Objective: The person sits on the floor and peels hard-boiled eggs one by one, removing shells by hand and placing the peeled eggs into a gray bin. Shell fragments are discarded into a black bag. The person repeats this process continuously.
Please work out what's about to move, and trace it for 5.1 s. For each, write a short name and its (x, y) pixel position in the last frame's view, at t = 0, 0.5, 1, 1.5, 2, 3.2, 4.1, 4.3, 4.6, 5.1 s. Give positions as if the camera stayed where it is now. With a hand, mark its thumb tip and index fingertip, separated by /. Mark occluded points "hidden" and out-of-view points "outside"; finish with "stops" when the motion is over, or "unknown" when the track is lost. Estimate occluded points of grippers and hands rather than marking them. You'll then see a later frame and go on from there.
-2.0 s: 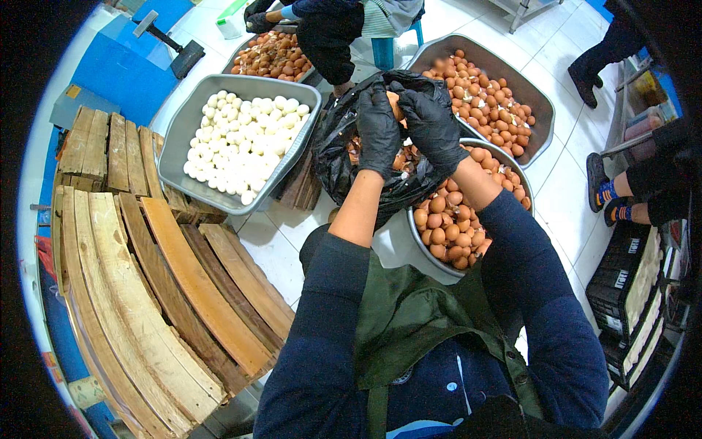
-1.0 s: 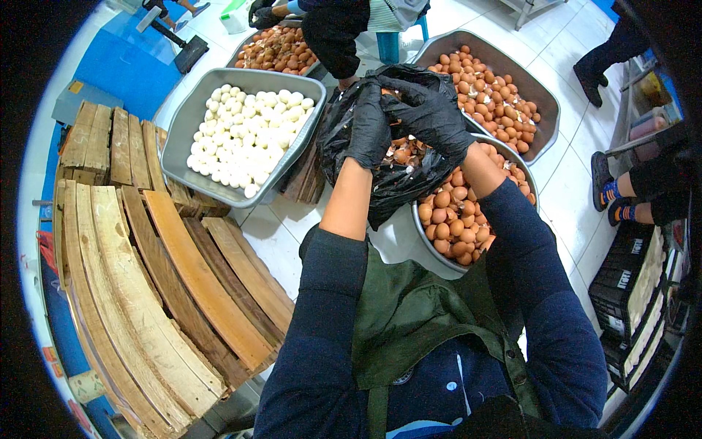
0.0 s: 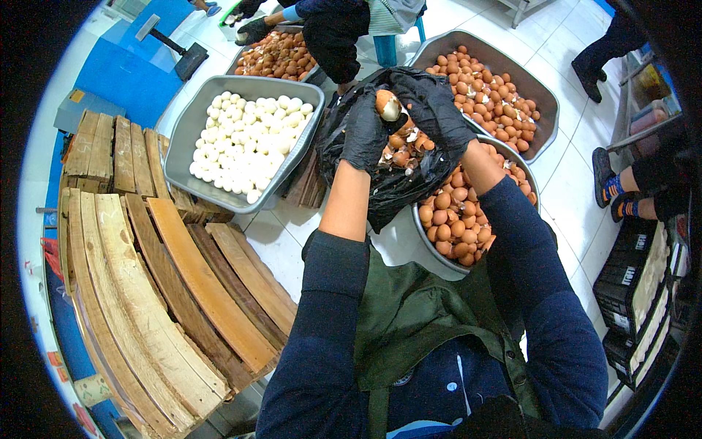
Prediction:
hard-boiled egg: (387, 105) (392, 116) (389, 106) (387, 111) hidden (387, 117) (393, 106) (392, 105) (298, 114) hidden
left hand: (389, 98)/(393, 93) (393, 105)/(382, 98) (402, 111)/(386, 93) (379, 90)/(388, 89) (388, 114)/(387, 107) (394, 108)/(390, 92) (409, 114)/(395, 86) (409, 111)/(393, 82) (321, 113)/(308, 109) (288, 124)/(290, 106)
right hand: (403, 101)/(395, 82) (395, 117)/(384, 99) (416, 98)/(414, 93) (396, 99)/(389, 84) (391, 118)/(383, 112) (408, 92)/(398, 77) (418, 92)/(412, 79) (407, 98)/(399, 87) (448, 116)/(445, 110) (430, 219)/(428, 214)

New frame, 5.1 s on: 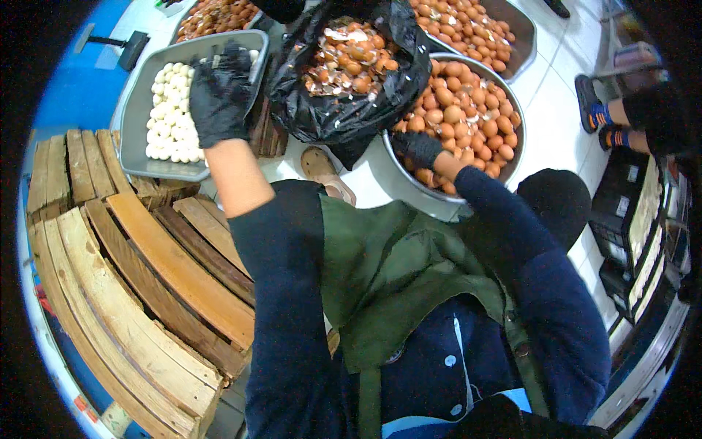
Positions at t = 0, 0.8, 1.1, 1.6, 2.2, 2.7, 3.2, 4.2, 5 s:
hard-boiled egg: hidden (376, 38) (358, 28) (342, 24) (339, 29) (340, 28) (330, 24) (334, 21) (321, 27)
left hand: (227, 73)/(227, 53) (386, 58)/(383, 33) (372, 44)/(360, 12) (353, 37)/(340, 11) (352, 39)/(337, 14) (360, 37)/(336, 11) (357, 32)/(326, 0) (357, 27)/(330, 3) (331, 19)/(319, 4)
right hand: (405, 148)/(402, 142) (393, 35)/(374, 30) (365, 21)/(353, 19) (360, 8)/(353, 3) (354, 39)/(343, 22) (359, 26)/(345, 14) (347, 12)/(338, 12) (352, 21)/(344, 11) (350, 15)/outside

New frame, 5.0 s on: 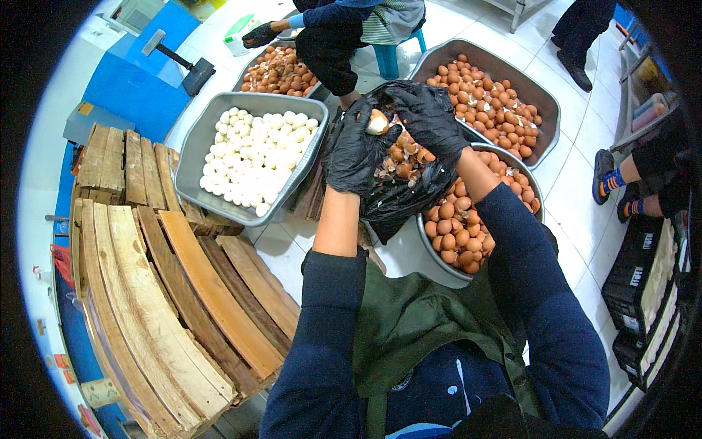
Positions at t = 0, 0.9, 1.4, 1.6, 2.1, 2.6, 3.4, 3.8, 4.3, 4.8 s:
hard-boiled egg: (376, 122) (386, 131) (378, 127) (380, 124) (376, 130) (384, 144) (376, 129) (369, 131) hidden hidden
left hand: (385, 116)/(376, 100) (391, 129)/(387, 105) (384, 111)/(386, 111) (381, 113)/(379, 108) (397, 133)/(379, 105) (377, 121)/(382, 109) (395, 136)/(383, 106) (381, 133)/(377, 114) (280, 154)/(273, 170) (319, 143)/(323, 124)
right hand: (400, 112)/(390, 95) (392, 129)/(387, 119) (385, 126)/(385, 116) (390, 123)/(388, 115) (386, 121)/(377, 106) (385, 147)/(377, 131) (404, 110)/(398, 101) (406, 101)/(409, 85) (488, 195)/(487, 195) (475, 215)/(479, 211)

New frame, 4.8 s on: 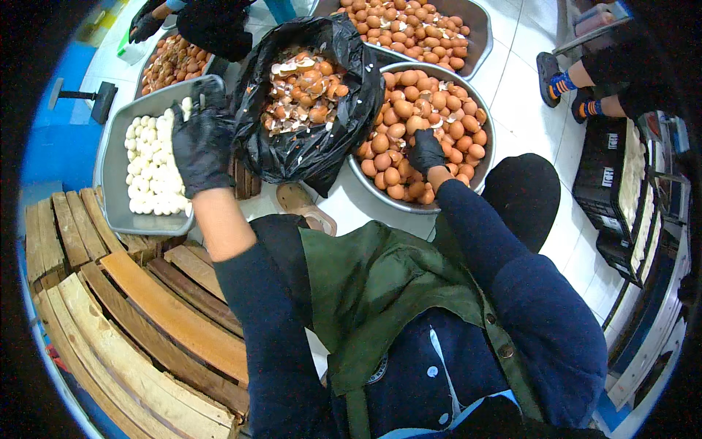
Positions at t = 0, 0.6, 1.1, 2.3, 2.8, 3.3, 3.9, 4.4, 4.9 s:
hard-boiled egg: hidden (310, 81) (211, 94) (201, 94) (203, 94) (192, 97) (185, 107) (179, 115) (196, 103)
left hand: (212, 121)/(211, 98) (326, 66)/(325, 50) (228, 75)/(219, 79) (221, 82)/(211, 84) (226, 84)/(210, 81) (192, 81)/(196, 73) (207, 79)/(201, 74) (195, 100)/(183, 95) (199, 89)/(198, 76)
right hand: (415, 140)/(418, 135) (433, 106)/(432, 107) (426, 104)/(425, 96) (383, 65)/(377, 59) (406, 141)/(408, 142) (389, 127)/(388, 125) (396, 90)/(395, 76) (400, 139)/(401, 137) (396, 94)/(396, 90)

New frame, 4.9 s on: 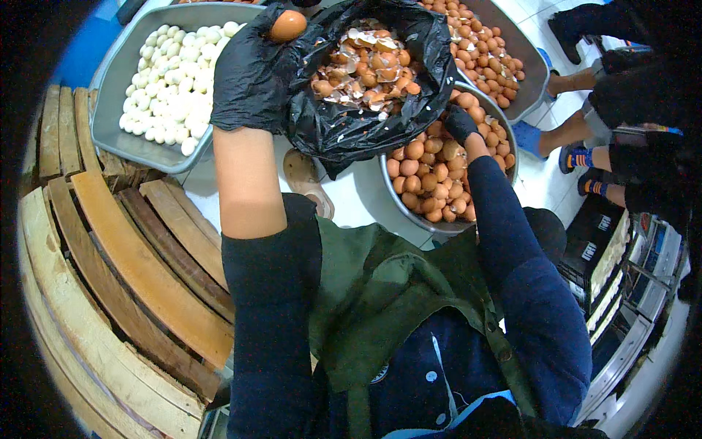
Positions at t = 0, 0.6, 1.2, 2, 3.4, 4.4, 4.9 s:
hard-boiled egg: (287, 26) (381, 80) (470, 61) (400, 35) (392, 27) (385, 30) (374, 37)
left hand: (302, 12)/outside (402, 87)/(400, 61) (453, 108)/(440, 75) (391, 33)/(378, 14) (393, 30)/(399, 13) (413, 49)/(401, 13) (385, 38)/(377, 16)
right hand: (442, 108)/(442, 104) (463, 93)/(466, 82) (487, 83)/(467, 51) (401, 47)/(397, 25) (416, 25)/(408, 2) (403, 33)/(392, 14) (382, 44)/(378, 13)

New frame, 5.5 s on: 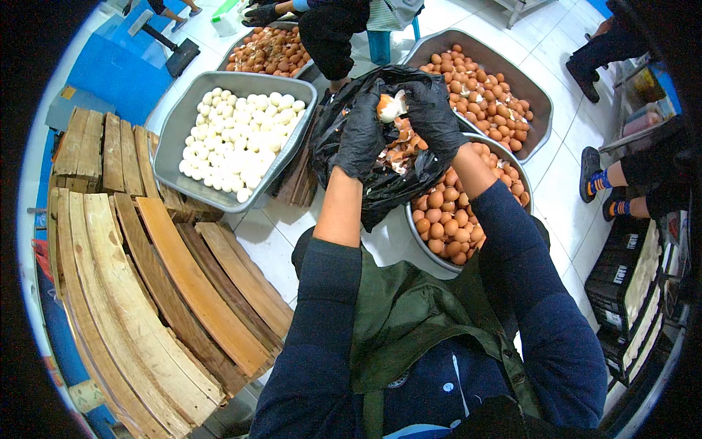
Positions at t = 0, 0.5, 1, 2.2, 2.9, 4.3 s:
hard-boiled egg: (387, 108) (381, 106) hidden (389, 117) (386, 118) (386, 131)
left hand: (398, 124)/(381, 83) (391, 103)/(388, 87) (377, 107)/(378, 82) (392, 114)/(386, 93) (410, 122)/(403, 92) (405, 132)/(396, 107)
right hand: (406, 102)/(401, 90) (393, 103)/(386, 84) (391, 118)/(377, 98) (396, 108)/(385, 97) (422, 80)/(421, 65) (403, 103)/(399, 94)

